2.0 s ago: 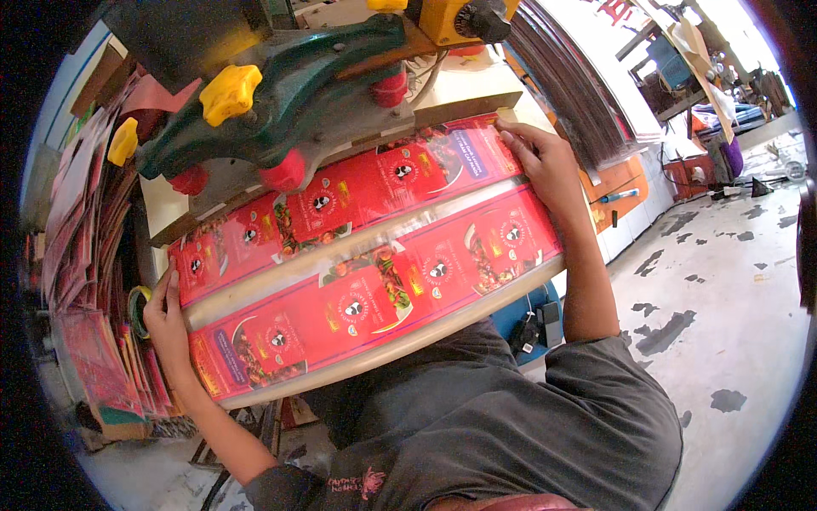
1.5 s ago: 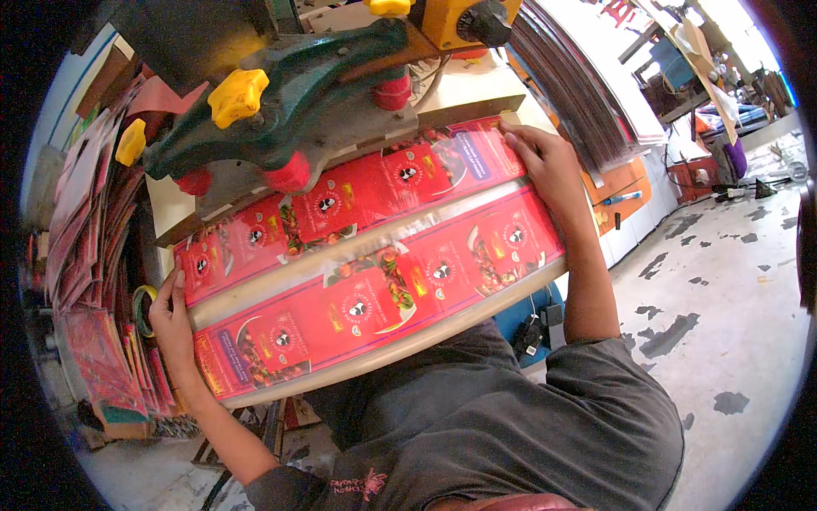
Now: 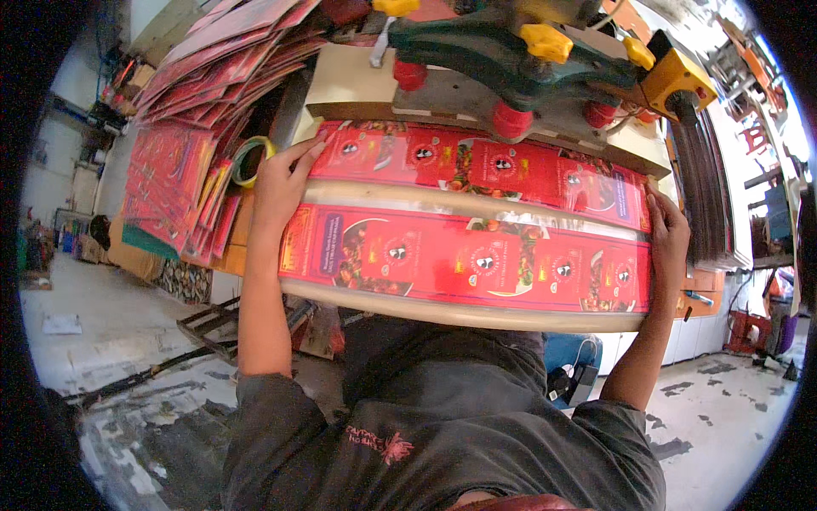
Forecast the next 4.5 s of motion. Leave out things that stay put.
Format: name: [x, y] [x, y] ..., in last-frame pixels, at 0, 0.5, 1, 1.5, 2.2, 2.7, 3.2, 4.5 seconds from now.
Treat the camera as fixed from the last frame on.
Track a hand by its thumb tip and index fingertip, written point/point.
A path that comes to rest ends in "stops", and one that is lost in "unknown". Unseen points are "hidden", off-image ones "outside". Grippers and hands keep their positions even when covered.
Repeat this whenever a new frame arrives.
left hand: [318, 148]/[316, 139] [313, 175]/[312, 159] [383, 264]/[387, 237] [380, 257]/[384, 241] stops
right hand: [653, 199]/[650, 189] [648, 207]/[644, 193] [566, 266]/[569, 253] [544, 260]/[546, 254] stops

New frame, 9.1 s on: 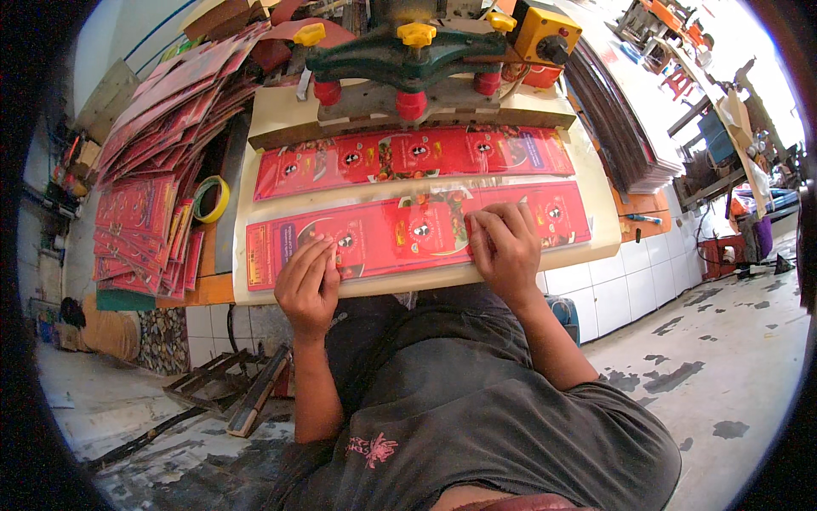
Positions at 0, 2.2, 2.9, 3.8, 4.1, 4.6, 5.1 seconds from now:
left hand: [329, 255]/[330, 245] [330, 255]/[331, 244] [328, 255]/[330, 244] [331, 249]/[327, 238] [341, 196]/[332, 158] [344, 196]/[332, 166] [293, 181]/[286, 171]
right hand: [477, 223]/[480, 219] [477, 222]/[480, 217] [479, 221]/[479, 216] [500, 210]/[501, 197] [485, 174]/[490, 143] [475, 177]/[483, 147] [569, 149]/[571, 147]

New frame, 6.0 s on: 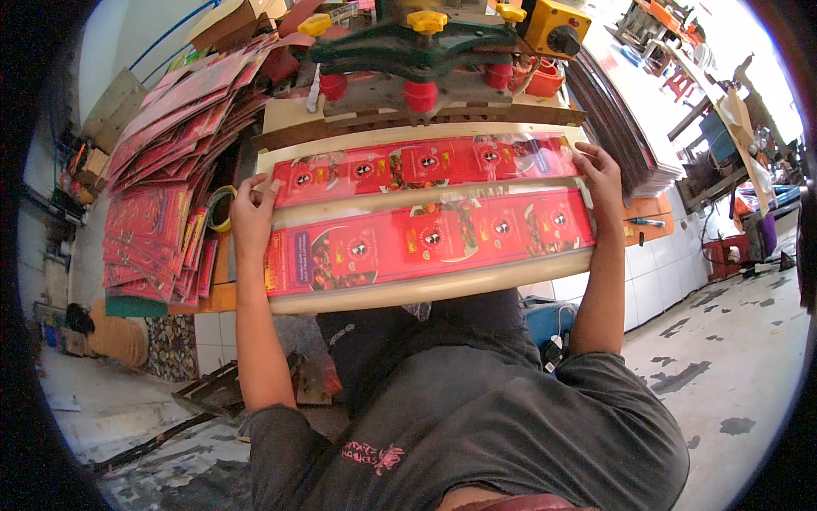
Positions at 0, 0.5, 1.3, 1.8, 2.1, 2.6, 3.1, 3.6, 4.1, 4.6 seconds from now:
long red printed packaging strip in clear plastic: [420, 164] [421, 163] [431, 168] [440, 169] [442, 168] [441, 167] [441, 168] [439, 166] [439, 173] [436, 174]
left hand: [275, 182]/[265, 178] [276, 181]/[265, 174] [257, 186]/[260, 179] [263, 189]/[257, 173] [273, 193]/[251, 171] [273, 194]/[235, 169] [269, 191]/[236, 168] [267, 194]/[247, 181] [263, 187]/[252, 174] [257, 187]/[249, 183]
right hand: [577, 153]/[576, 147] [586, 155]/[585, 142] [600, 158]/[590, 141] [613, 151]/[599, 137] [619, 154]/[601, 143] [612, 156]/[599, 147] [618, 156]/[607, 149] [619, 155]/[607, 146] [610, 151]/[600, 148] [607, 149]/[598, 140]

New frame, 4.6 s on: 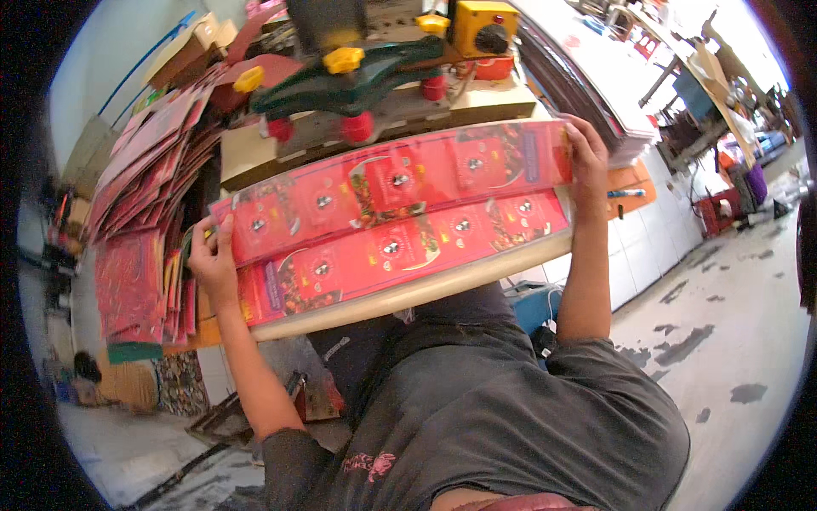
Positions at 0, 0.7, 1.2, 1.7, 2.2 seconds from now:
long red printed packaging strip in clear plastic: [389, 181] [370, 185] [352, 204] stops
left hand: [224, 221]/[217, 217] [234, 215]/[226, 216] [239, 212]/[228, 210] stops
right hand: [571, 125]/[560, 118] [496, 98]/[493, 84] [251, 175]/[250, 165] [241, 183]/[243, 172] [248, 186]/[251, 176]

